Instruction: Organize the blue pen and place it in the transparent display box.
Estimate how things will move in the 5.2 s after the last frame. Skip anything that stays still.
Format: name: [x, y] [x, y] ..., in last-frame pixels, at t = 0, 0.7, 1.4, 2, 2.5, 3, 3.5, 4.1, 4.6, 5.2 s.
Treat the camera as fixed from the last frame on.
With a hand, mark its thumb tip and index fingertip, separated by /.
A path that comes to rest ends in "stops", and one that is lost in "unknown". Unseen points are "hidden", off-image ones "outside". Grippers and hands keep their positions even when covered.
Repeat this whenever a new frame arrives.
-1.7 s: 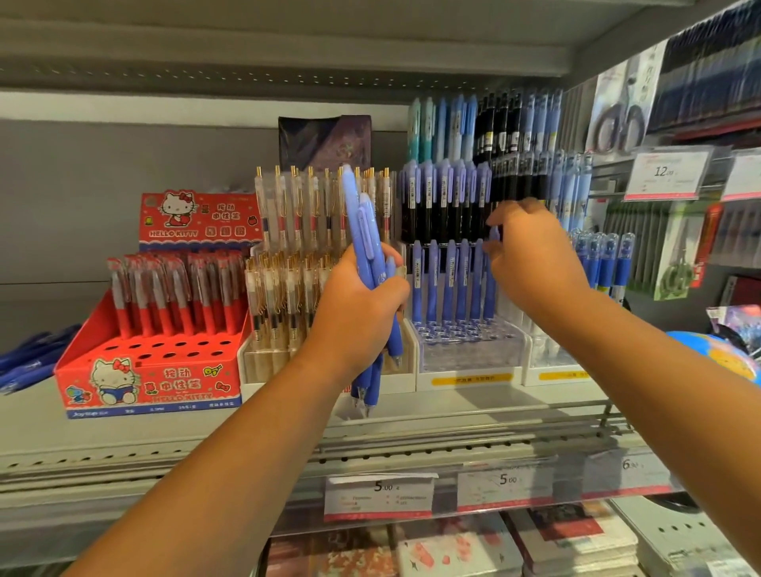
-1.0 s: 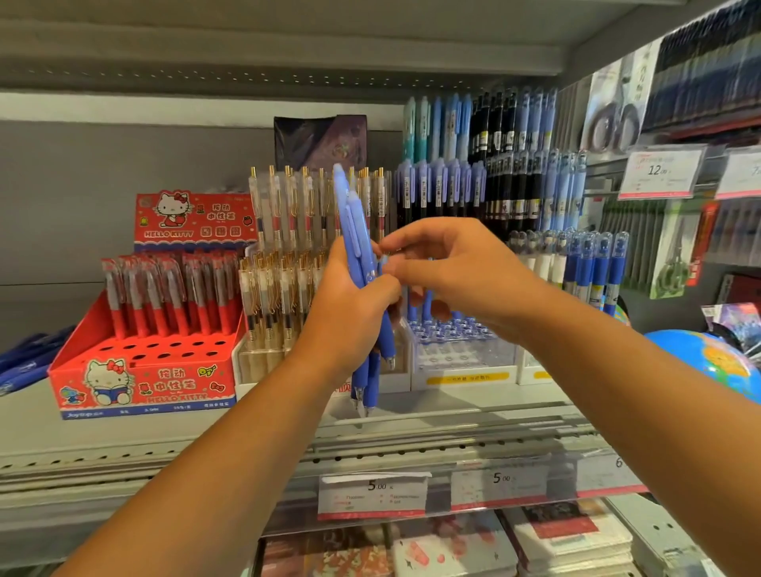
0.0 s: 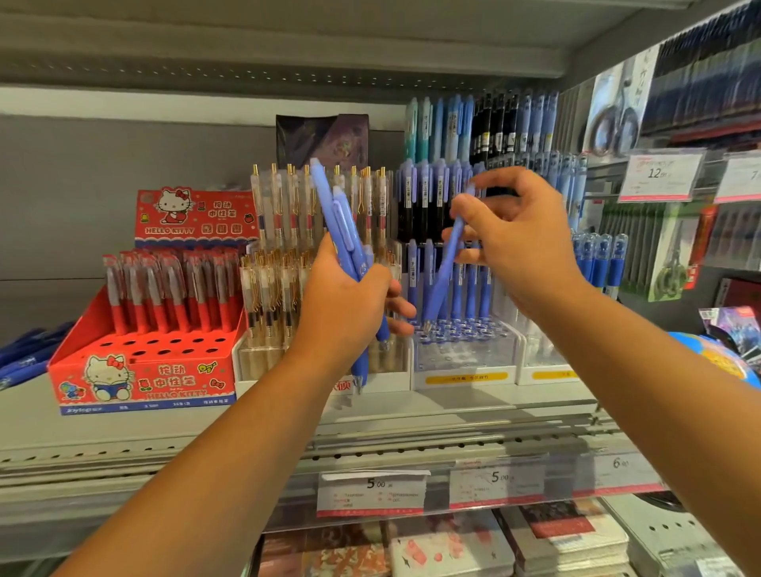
bunch of blue pens: [356, 274] [361, 271] [357, 269] [362, 267] [374, 268] [371, 266] [377, 263] [375, 252] [380, 260] [385, 253]
blue pen: [449, 256] [427, 283] hidden hidden hidden hidden hidden hidden hidden hidden
blue pen: hidden hidden [378, 292] [432, 274] [446, 266] [444, 284] hidden hidden hidden hidden
blue pen: hidden hidden hidden hidden hidden hidden [401, 303] [467, 263] [459, 284] hidden
blue pen: hidden hidden hidden hidden hidden hidden hidden [386, 258] [399, 275] [418, 285]
left hand: [381, 267]/[372, 242] [402, 260]/[390, 251] [402, 256]/[395, 255] [395, 255]/[405, 249] [405, 258]/[413, 249] [399, 255]/[407, 254] [411, 260]/[417, 258] [402, 256]/[400, 264] [400, 260]/[410, 252] [417, 268]/[430, 263]
right hand: [461, 196]/[471, 183] [410, 261]/[417, 239] [393, 258]/[393, 259] [460, 209]/[459, 213] [448, 215]/[461, 207] [432, 255]/[435, 236] [425, 256]/[419, 251] [473, 214]/[481, 202] [437, 258]/[449, 246] [438, 243]/[433, 220]

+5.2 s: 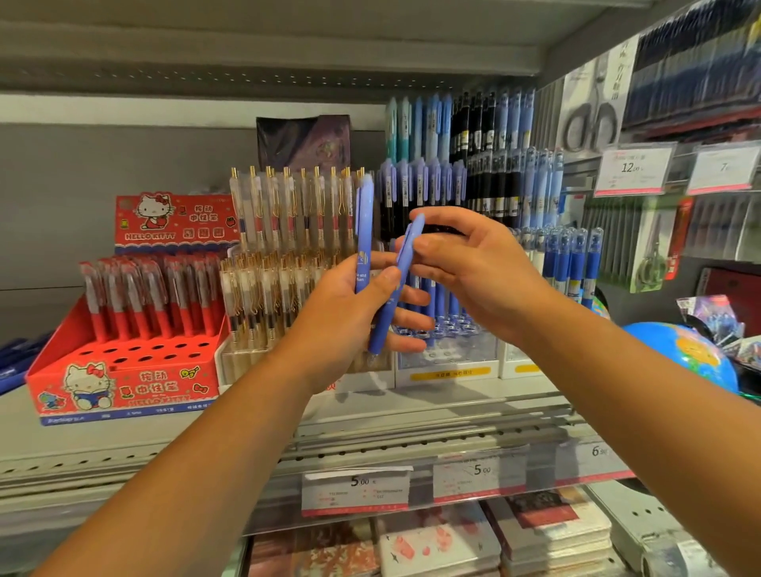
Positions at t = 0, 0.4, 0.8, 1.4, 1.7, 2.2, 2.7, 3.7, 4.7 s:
bunch of blue pens: [17, 363] [17, 363] [17, 363] [17, 363] [17, 363] [17, 363] [17, 363] [17, 363] outside
blue pen: [397, 283] [460, 245] [448, 269] hidden hidden hidden hidden hidden hidden
blue pen: hidden [356, 246] [386, 249] [415, 270] [448, 252] [468, 259] [470, 277] hidden hidden
left hand: [396, 266]/[409, 262] [386, 255]/[385, 278] [381, 263]/[392, 273] [405, 281]/[427, 286] [433, 264]/[448, 269] [418, 290]/[419, 225] [420, 284]/[422, 218] outside [23, 358]/outside
right hand: [416, 241]/[410, 219] [472, 200]/[476, 175] [445, 240]/[449, 218] [440, 214]/[434, 191] [466, 205]/[464, 176] [469, 219]/[472, 199] [455, 253]/[457, 230] outside [55, 363]/[72, 363]

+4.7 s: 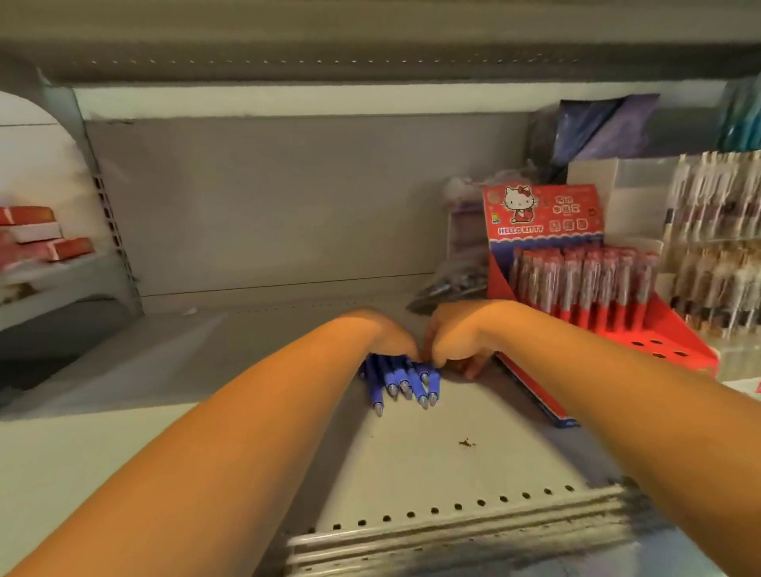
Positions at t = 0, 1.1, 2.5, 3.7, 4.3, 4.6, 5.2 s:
bunch of blue pens: [397, 376] [434, 289] outside outside outside outside outside
blue pen: hidden [536, 293] outside hidden hidden hidden hidden
left hand: [418, 358]/[403, 386] [456, 297]/[462, 258] outside outside outside outside outside
right hand: [438, 362]/[431, 361] [523, 277]/[531, 240] outside outside outside outside outside

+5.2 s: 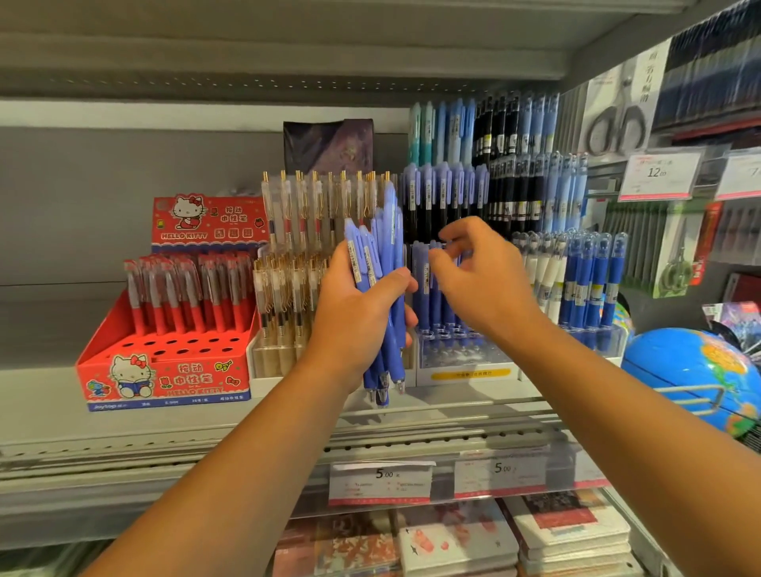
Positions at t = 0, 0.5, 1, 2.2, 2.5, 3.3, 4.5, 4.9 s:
bunch of blue pens: [379, 292] [380, 301] [378, 299] [386, 312] [378, 308] stops
blue pen: hidden [428, 275] [459, 257] hidden hidden hidden hidden hidden
blue pen: hidden hidden hidden [428, 266] [482, 252] [468, 287] hidden hidden
blue pen: hidden hidden hidden hidden hidden hidden [486, 239] [479, 274]
left hand: [405, 271]/[396, 243] [406, 270]/[393, 238] [402, 268]/[388, 240] [414, 265]/[399, 241] [393, 264]/[385, 249] [392, 256]/[388, 257] [391, 257]/[390, 250] [391, 256]/[391, 246]
right hand: [428, 245]/[438, 231] [437, 235]/[434, 231] [461, 220]/[476, 194] [441, 221]/[441, 215] [503, 204]/[507, 194] [453, 258]/[464, 240] [501, 188]/[518, 173] [467, 240]/[486, 224]

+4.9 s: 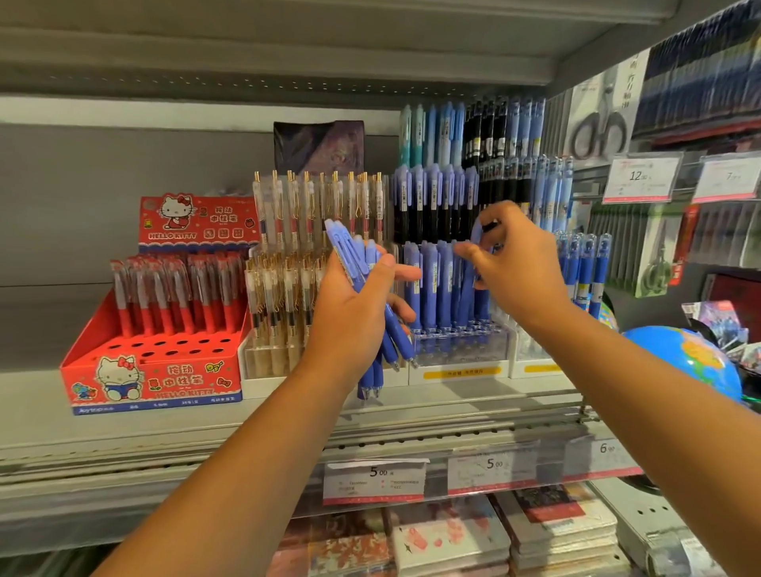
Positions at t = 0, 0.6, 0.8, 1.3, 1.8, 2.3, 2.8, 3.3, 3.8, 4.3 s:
blue pen: hidden hidden hidden [390, 327] [495, 261] [477, 287] hidden hidden hidden hidden
blue pen: hidden hidden hidden hidden hidden hidden hidden [402, 309] [486, 270] [494, 282]
left hand: [384, 255]/[385, 246] [390, 253]/[377, 236] [388, 253]/[367, 229] [387, 252]/[385, 239] [377, 248]/[390, 238] [393, 256]/[402, 253] [406, 261]/[408, 253] [414, 264]/[422, 261] [388, 251]/[403, 255] [392, 258]/[402, 253]
right hand: [458, 241]/[477, 224] [450, 271]/[466, 235] [404, 255]/[396, 244] [403, 278]/[405, 279] [500, 207]/[515, 197] [471, 255]/[481, 245] [445, 244]/[443, 230] [420, 254]/[417, 260] [495, 199]/[504, 199] [492, 226]/[502, 223]

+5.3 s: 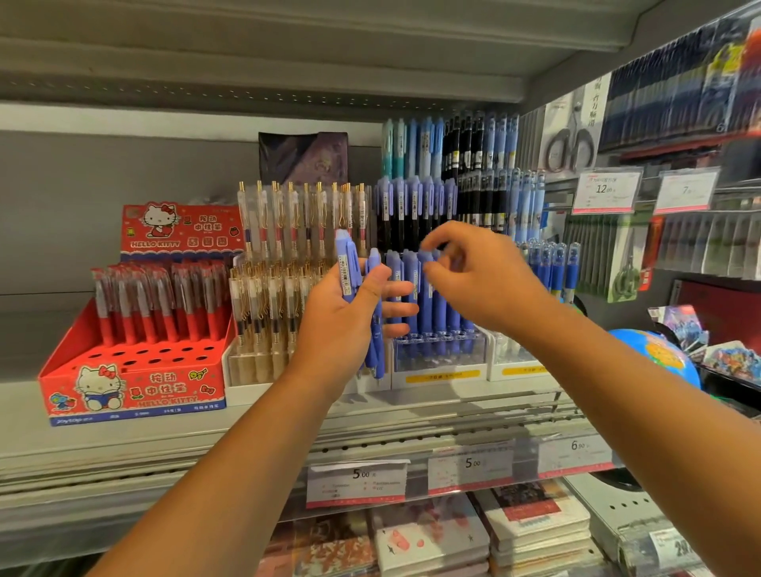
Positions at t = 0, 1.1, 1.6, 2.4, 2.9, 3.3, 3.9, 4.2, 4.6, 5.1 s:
bunch of blue pens: [361, 303] [339, 298] [358, 292] [372, 298] hidden hidden hidden hidden hidden hidden
blue pen: hidden [421, 263] [402, 305] hidden hidden hidden hidden hidden hidden hidden
blue pen: hidden hidden hidden [389, 298] [427, 274] [422, 295] hidden hidden hidden hidden
blue pen: hidden hidden hidden hidden [368, 286] [375, 293] [386, 311] [403, 318] [443, 277] [442, 289]
left hand: [381, 266]/[386, 261] [370, 260]/[360, 270] [367, 268]/[378, 254] [393, 280]/[405, 264] [386, 274]/[388, 244] [387, 281]/[380, 262] [413, 301]/[388, 279] [434, 311]/[411, 287] [422, 317]/[409, 248] [422, 320]/[421, 238]
right hand: [431, 257]/[422, 241] [426, 226]/[439, 198] [395, 285]/[403, 257] [399, 251]/[401, 221] [440, 235]/[445, 209] [428, 261]/[426, 237] [418, 267]/[425, 232] [400, 269]/[412, 245] [448, 233]/[459, 210] [441, 249]/[449, 228]

